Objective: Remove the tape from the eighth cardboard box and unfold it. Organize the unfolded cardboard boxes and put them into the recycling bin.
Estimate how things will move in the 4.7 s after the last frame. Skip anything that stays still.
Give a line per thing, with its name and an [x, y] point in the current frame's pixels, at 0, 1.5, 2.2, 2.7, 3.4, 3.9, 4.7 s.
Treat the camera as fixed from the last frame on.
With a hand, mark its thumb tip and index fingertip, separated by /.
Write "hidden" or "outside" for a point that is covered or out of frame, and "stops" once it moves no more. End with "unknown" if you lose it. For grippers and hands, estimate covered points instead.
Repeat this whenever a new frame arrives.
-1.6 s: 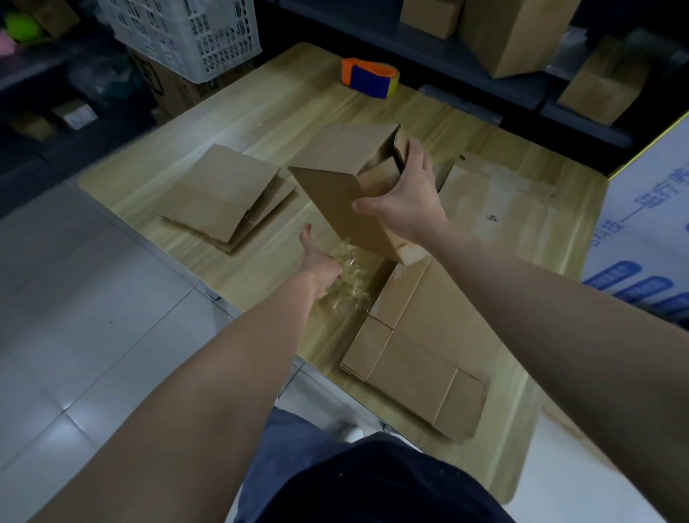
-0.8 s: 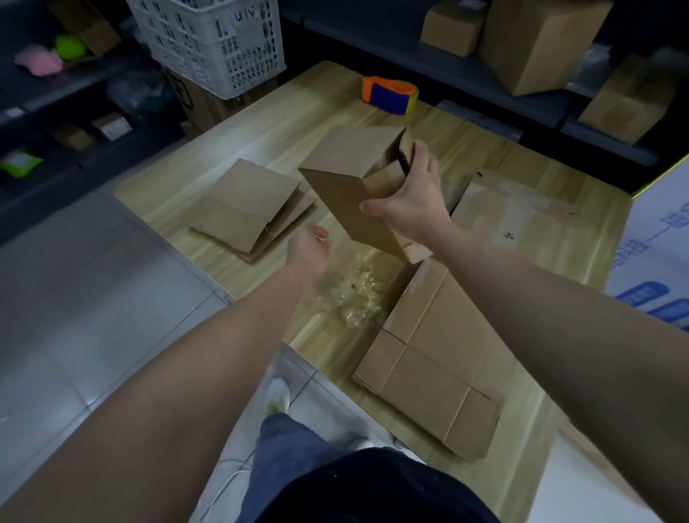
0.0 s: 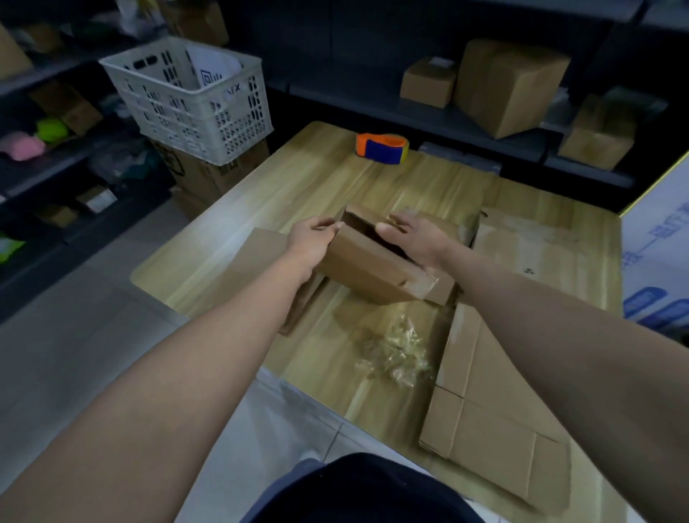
brown cardboard box with small corner print and tape patch: [379, 257] [351, 232] [331, 200] [351, 230] [387, 191] [418, 244] [411, 238]
left hand: [341, 220]/[338, 220] [330, 216]/[314, 216] [291, 171]/[305, 178] [314, 202]/[312, 193] [356, 182]/[351, 179] [396, 231]/[388, 227] [391, 225]/[380, 220]
right hand: [373, 227]/[390, 214] [371, 207]/[395, 195] [378, 219]/[373, 205] [379, 231]/[395, 231] [425, 193]/[432, 189] [435, 250]/[460, 251] [436, 248]/[460, 247]

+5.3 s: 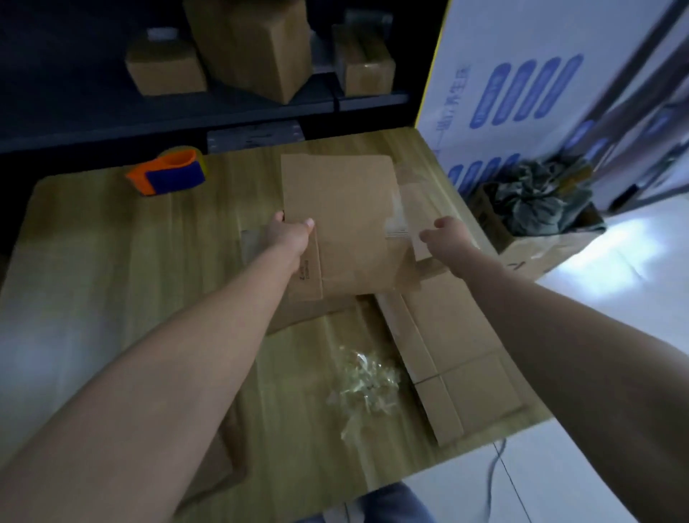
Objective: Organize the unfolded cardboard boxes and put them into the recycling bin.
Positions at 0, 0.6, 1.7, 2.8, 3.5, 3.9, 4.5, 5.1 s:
brown cardboard box with small corner print and tape patch: [347, 226] [417, 272] [430, 423] [423, 401] [418, 376] [406, 348] [344, 359] [380, 297]
plain creased flattened cardboard box: [452, 350] [452, 350] [452, 350] [471, 348] [470, 337] [472, 340] [476, 346] [473, 365]
left hand: [310, 219]/[282, 212] [369, 265]/[334, 257] [357, 404]/[325, 390] [350, 390]/[326, 401] [349, 366]/[329, 380] [329, 339]/[302, 355] [271, 337]/[252, 356] [317, 282]/[296, 297]
right hand: [423, 232]/[437, 224] [478, 256]/[474, 263] [485, 347]/[482, 320] [480, 355]/[506, 312] [492, 343]/[494, 325] unknown

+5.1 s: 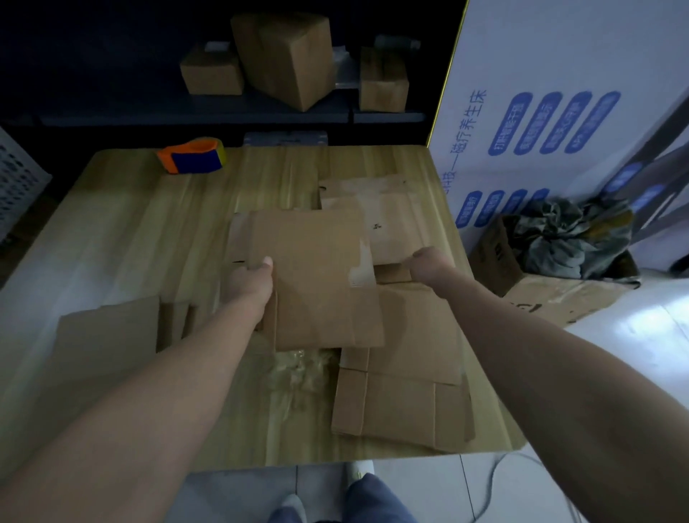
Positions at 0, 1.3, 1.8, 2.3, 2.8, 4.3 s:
brown cardboard box with small corner print and tape patch: [315, 278] [403, 360] stops
flattened box with tape strips and black logo: [377, 221] [377, 221] [377, 221] [377, 221] [377, 221] [364, 178]
left hand: [264, 257]/[250, 270] [302, 277]/[306, 274] [143, 307]/[135, 307] [130, 339]/[96, 337] [261, 239]/[257, 234] [327, 168]/[313, 181]
right hand: [402, 258]/[413, 260] [361, 263]/[369, 254] [262, 269]/[278, 255] [216, 285]/[236, 277] [322, 230]/[334, 227] [398, 186]/[415, 188]

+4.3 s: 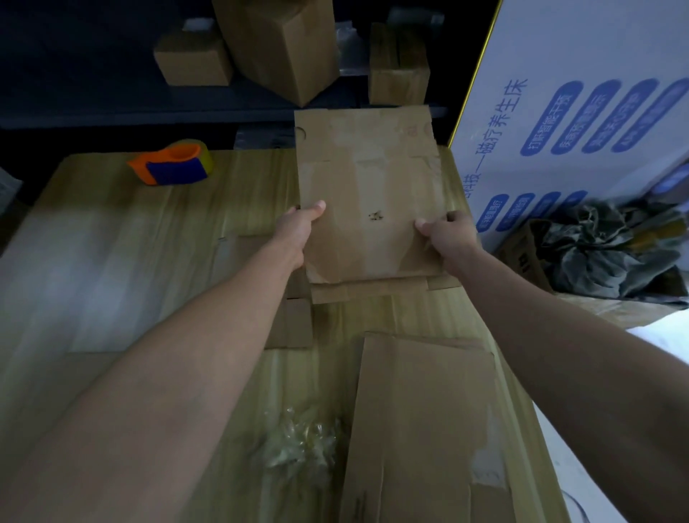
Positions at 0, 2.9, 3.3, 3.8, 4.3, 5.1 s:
brown cardboard box with small corner print and tape patch: [428, 437] [448, 405] [441, 403] [505, 409] [513, 356] [375, 341]
plain creased flattened cardboard box: hidden [541, 464] [538, 470] outside [603, 482] [486, 444]
flattened box with tape strips and black logo: [374, 207] [216, 449] [191, 492] stops
crumpled wad of clear tape: [301, 444] [301, 444] [301, 444] [367, 404] [417, 430] [375, 441]
left hand: [327, 197]/[309, 207] [145, 433]/[128, 441] [266, 423]/[250, 371] [329, 413]/[345, 389] [370, 415]/[376, 405] [183, 435]/[173, 425]
right hand: [417, 217]/[437, 216] [493, 406]/[510, 404] [492, 406]/[506, 409] [581, 419]/[584, 426] [595, 383]/[591, 381] [442, 351]/[444, 351]

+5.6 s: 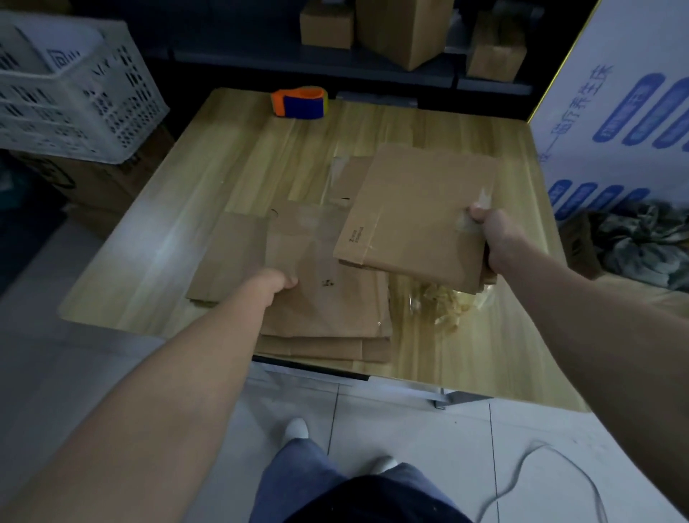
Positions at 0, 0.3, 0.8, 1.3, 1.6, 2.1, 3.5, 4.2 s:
brown cardboard box with small corner print and tape patch: [420, 216] [412, 214] [411, 214] [421, 215] [420, 214] [428, 204] [447, 207] [446, 192]
plain creased flattened cardboard box: [489, 277] [482, 274] [485, 275] [497, 278] [495, 277] [500, 270] [506, 281] [508, 268]
flattened box with tape strips and black logo: [326, 280] [323, 286] [329, 287] [338, 300] [337, 303] [342, 300] [339, 324] [325, 280]
small folded olive-brown cardboard: [231, 259] [231, 259] [231, 259] [231, 259] [231, 259] [231, 259] [231, 259] [299, 359]
left hand: [300, 281]/[279, 285] [294, 296]/[271, 291] [284, 270]/[268, 272] [299, 275]/[287, 271] [300, 275]/[295, 273] [307, 264]/[298, 259] [328, 291]/[304, 278] [295, 252]/[279, 255]
right hand: [462, 206]/[465, 220] [454, 203]/[457, 217] [456, 202]/[460, 217] [467, 203]/[472, 218] [466, 202]/[466, 218] [476, 194]/[477, 209] [496, 201]/[498, 218] [494, 187]/[496, 201]

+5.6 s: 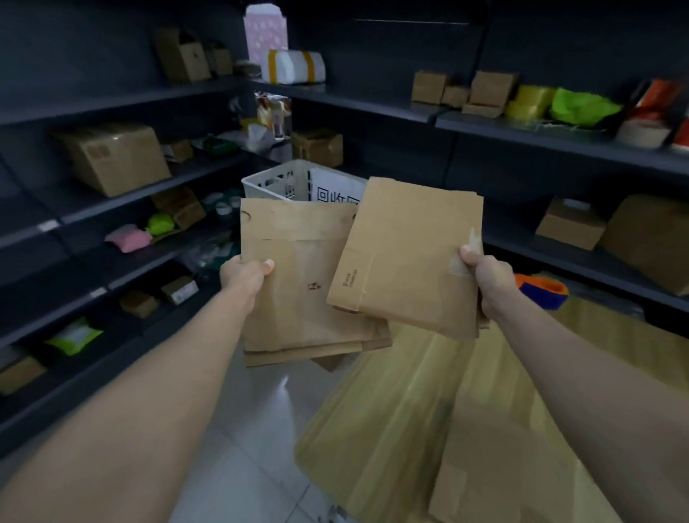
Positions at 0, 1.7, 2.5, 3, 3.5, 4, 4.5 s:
brown cardboard box with small corner print and tape patch: [409, 256] [366, 173] [373, 183] [368, 194] [338, 190] [313, 214] [315, 218]
flattened box with tape strips and black logo: [307, 280] hidden hidden hidden [297, 207] hidden hidden
right hand: [460, 247]/[466, 260] [383, 160]/[394, 175] [385, 166]/[390, 175] [380, 177]/[382, 182] [345, 171]/[348, 174] [336, 196]/[340, 200] [345, 200]/[346, 201]

